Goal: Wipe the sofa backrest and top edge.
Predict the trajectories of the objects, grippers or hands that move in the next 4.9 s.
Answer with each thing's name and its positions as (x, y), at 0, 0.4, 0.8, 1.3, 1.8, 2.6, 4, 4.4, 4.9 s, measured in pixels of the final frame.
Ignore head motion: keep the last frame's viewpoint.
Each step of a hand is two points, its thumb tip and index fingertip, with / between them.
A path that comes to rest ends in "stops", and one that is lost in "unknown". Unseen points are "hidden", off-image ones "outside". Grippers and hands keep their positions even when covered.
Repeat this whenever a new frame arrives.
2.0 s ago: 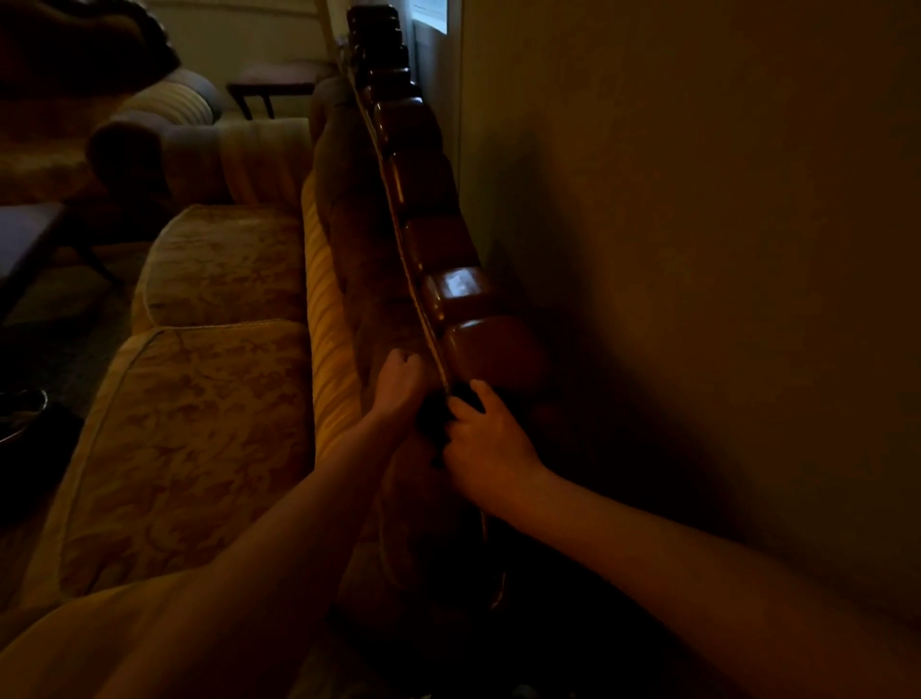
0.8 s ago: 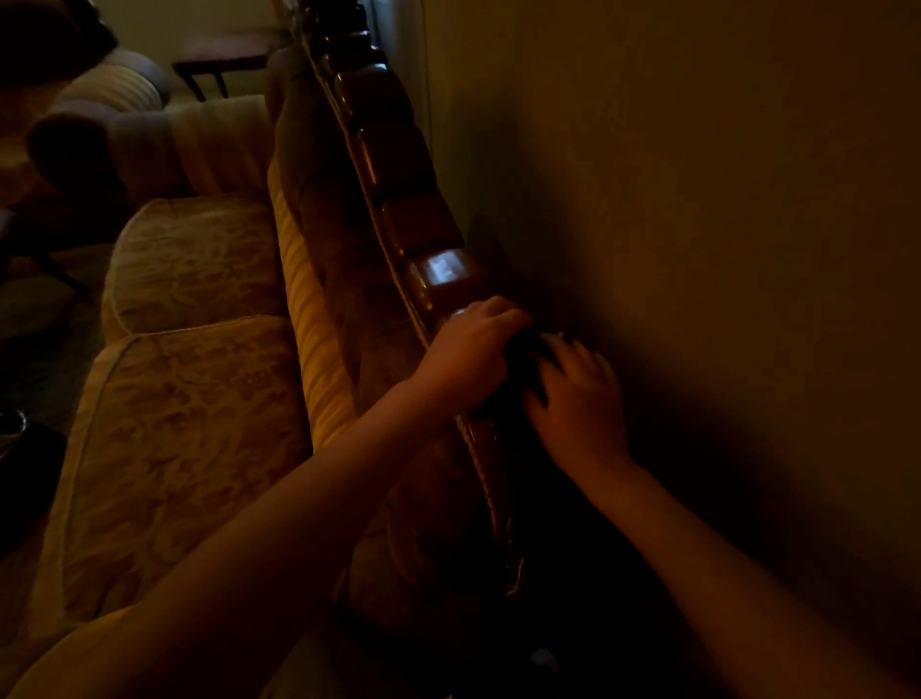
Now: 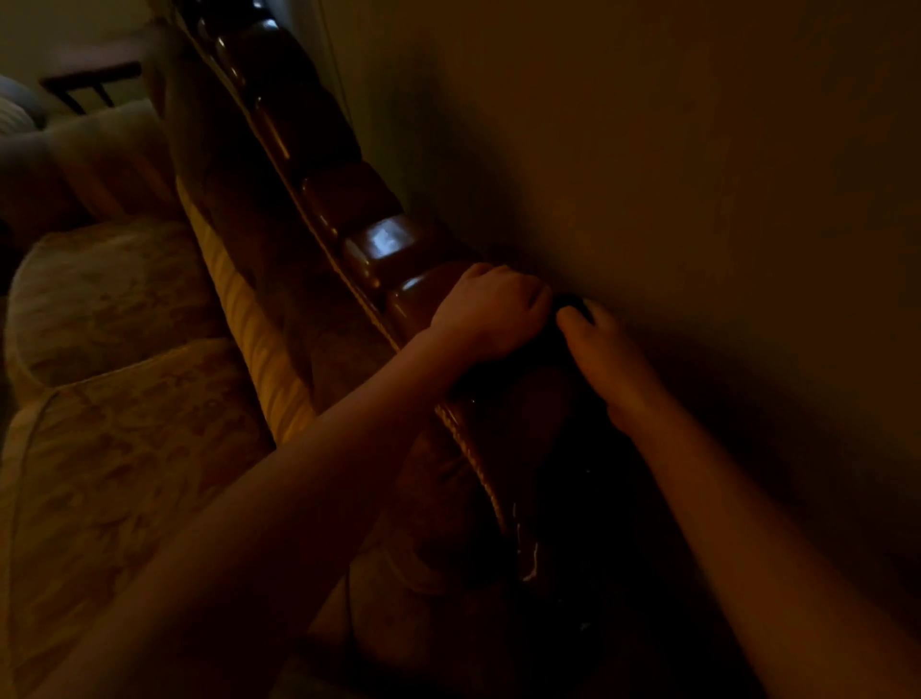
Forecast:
black cloth: (558, 329) (561, 330) (565, 331) (563, 318) (526, 371) (461, 453) (544, 463) (570, 377) (540, 325)
left hand: (545, 282)/(532, 309) (542, 296)/(528, 320) (548, 284)/(530, 317) (546, 270)/(547, 301) (534, 317)/(546, 342) (445, 397)/(488, 359) (470, 448)/(494, 392) (453, 410)/(476, 377) (552, 272)/(553, 293)
right hand: (557, 306)/(545, 308) (558, 315)/(549, 325) (566, 319)/(566, 354) (558, 305)/(562, 309) (492, 382)/(521, 351) (452, 460)/(463, 445) (508, 478)/(563, 465) (566, 391)/(579, 393) (539, 334)/(531, 363)

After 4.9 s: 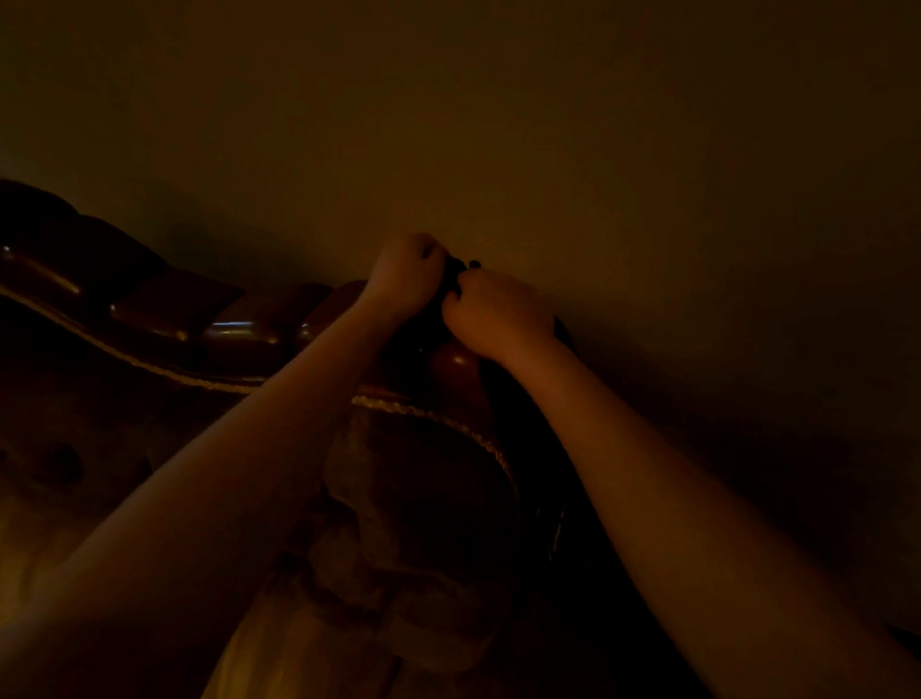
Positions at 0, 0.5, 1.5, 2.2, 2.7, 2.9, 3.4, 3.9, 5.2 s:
black cloth: (455, 280) (572, 343) (584, 357) (533, 314) (502, 329) (576, 384) (587, 429) (592, 494) (591, 511)
left hand: (437, 243)/(443, 266) (480, 273)/(471, 256) (475, 261)/(471, 275) (462, 242)/(480, 249) (459, 259)/(475, 259) (549, 367)/(551, 338) (550, 407)/(562, 366) (543, 388)/(551, 358) (566, 416)/(575, 397)
right hand: (457, 288)/(464, 315) (555, 322)/(536, 351) (588, 358)/(559, 362) (524, 328)/(526, 318) (458, 355)/(471, 307) (527, 431)/(563, 379) (538, 452)/(586, 408) (529, 506)/(600, 462) (538, 506)/(600, 472)

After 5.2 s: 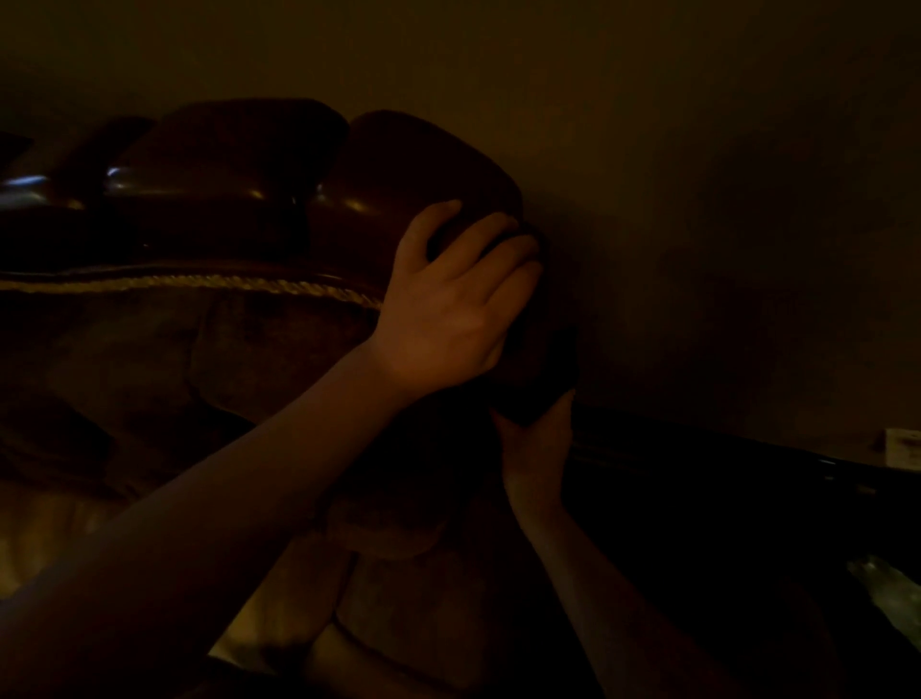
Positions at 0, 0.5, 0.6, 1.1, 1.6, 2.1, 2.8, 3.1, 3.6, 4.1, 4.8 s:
black cloth: (541, 386) (545, 420) (555, 379) (565, 233) (502, 119) (505, 130) (142, 101) (139, 89) (249, 114) (78, 176) (142, 105)
left hand: (506, 275)/(518, 251) (505, 278)/(513, 263) (505, 276)/(514, 263) (507, 152)/(469, 150) (439, 57)/(459, 44) (377, 20)/outside (65, 65)/(63, 31) (55, 46)/(94, 32) (43, 25)/(86, 29) outside (47, 70)/(77, 74)
right hand: (482, 388)/(551, 344) (497, 422)/(513, 404) (510, 388)/(524, 368) (550, 215)/(515, 235) (459, 65)/(424, 135) (466, 104)/(451, 181) (101, 100)/(172, 124) (93, 111)/(152, 150) (185, 184)/(235, 113) (118, 216)/(42, 132) (48, 153)/(155, 113)

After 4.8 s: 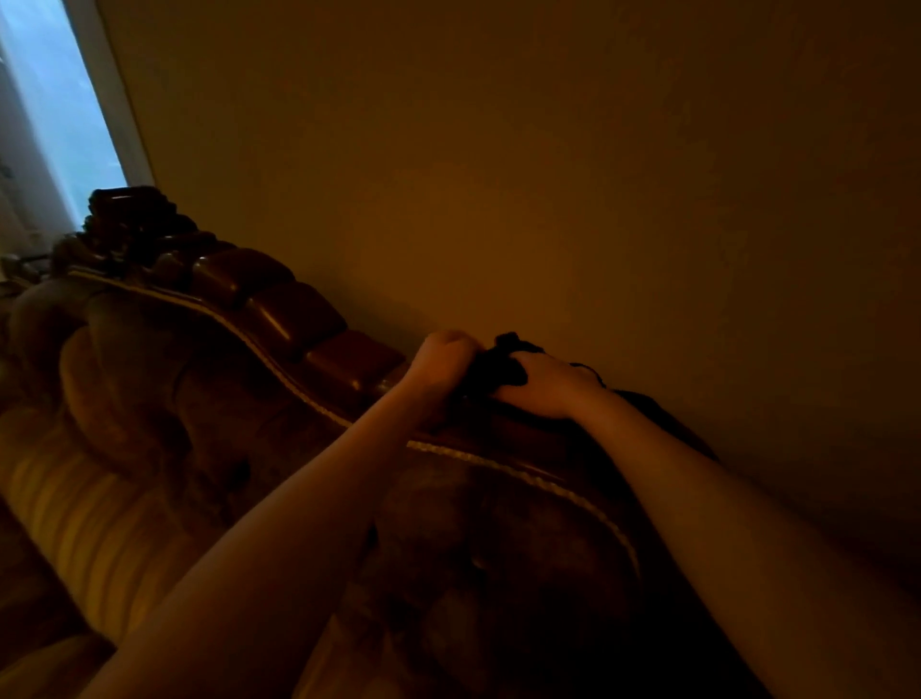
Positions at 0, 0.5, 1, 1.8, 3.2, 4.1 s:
black cloth: (499, 366) (723, 457) (742, 547) (720, 631) (754, 509) (502, 368)
left hand: (474, 349)/(485, 352) (691, 423)/(658, 417) (727, 470)/(689, 465) (727, 462)/(702, 466) (708, 382)/(712, 390) (509, 330)/(504, 333)
right hand: (464, 386)/(489, 364) (712, 453)/(685, 469) (725, 539)/(699, 541) (725, 617)/(689, 627) (675, 536)/(700, 474) (482, 378)/(492, 342)

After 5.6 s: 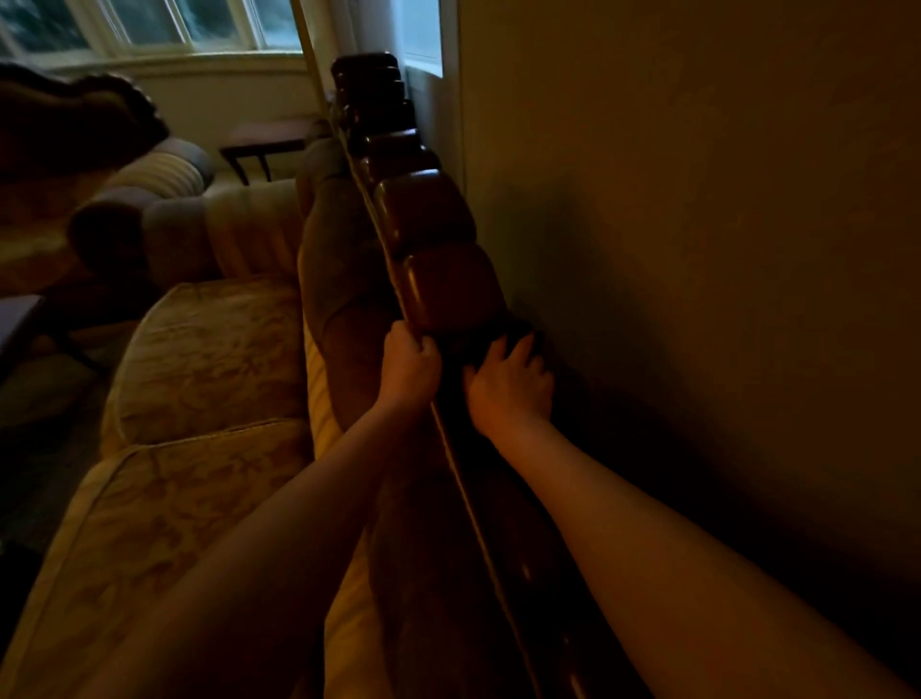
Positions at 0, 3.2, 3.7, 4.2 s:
black cloth: (482, 353) hidden hidden outside
left hand: (427, 334)/(422, 327) outside outside outside

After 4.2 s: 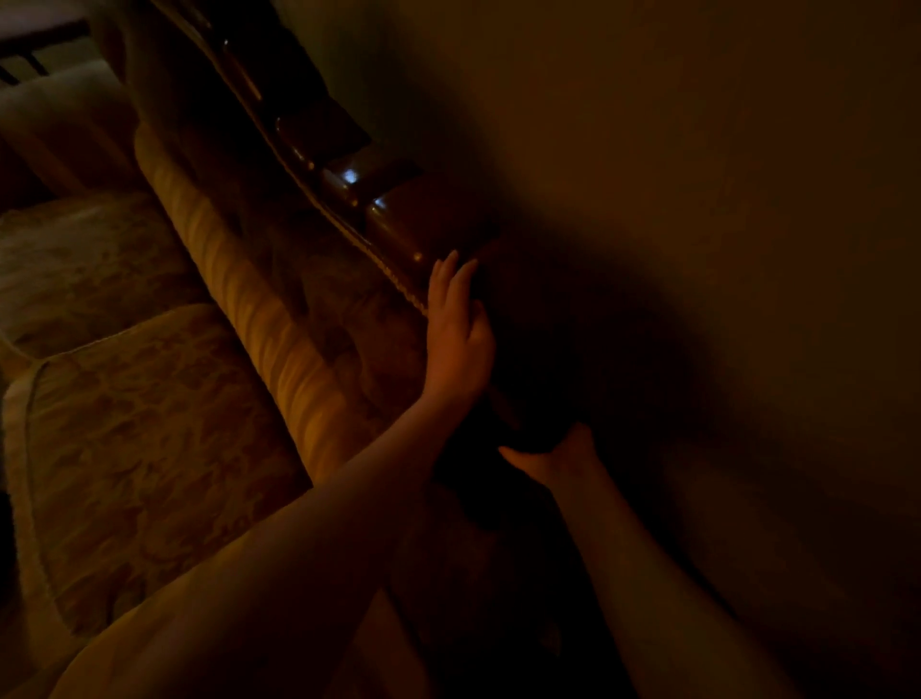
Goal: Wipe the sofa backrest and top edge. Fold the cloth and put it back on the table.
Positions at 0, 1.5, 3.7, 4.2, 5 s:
black cloth: (540, 425) (541, 359) (207, 383) outside hidden
left hand: (473, 307)/(470, 260) (522, 436)/(527, 428) (116, 414)/(114, 365) outside unknown
right hand: (499, 421)/(536, 419) (518, 356)/(550, 328) (242, 367)/(255, 360) outside unknown

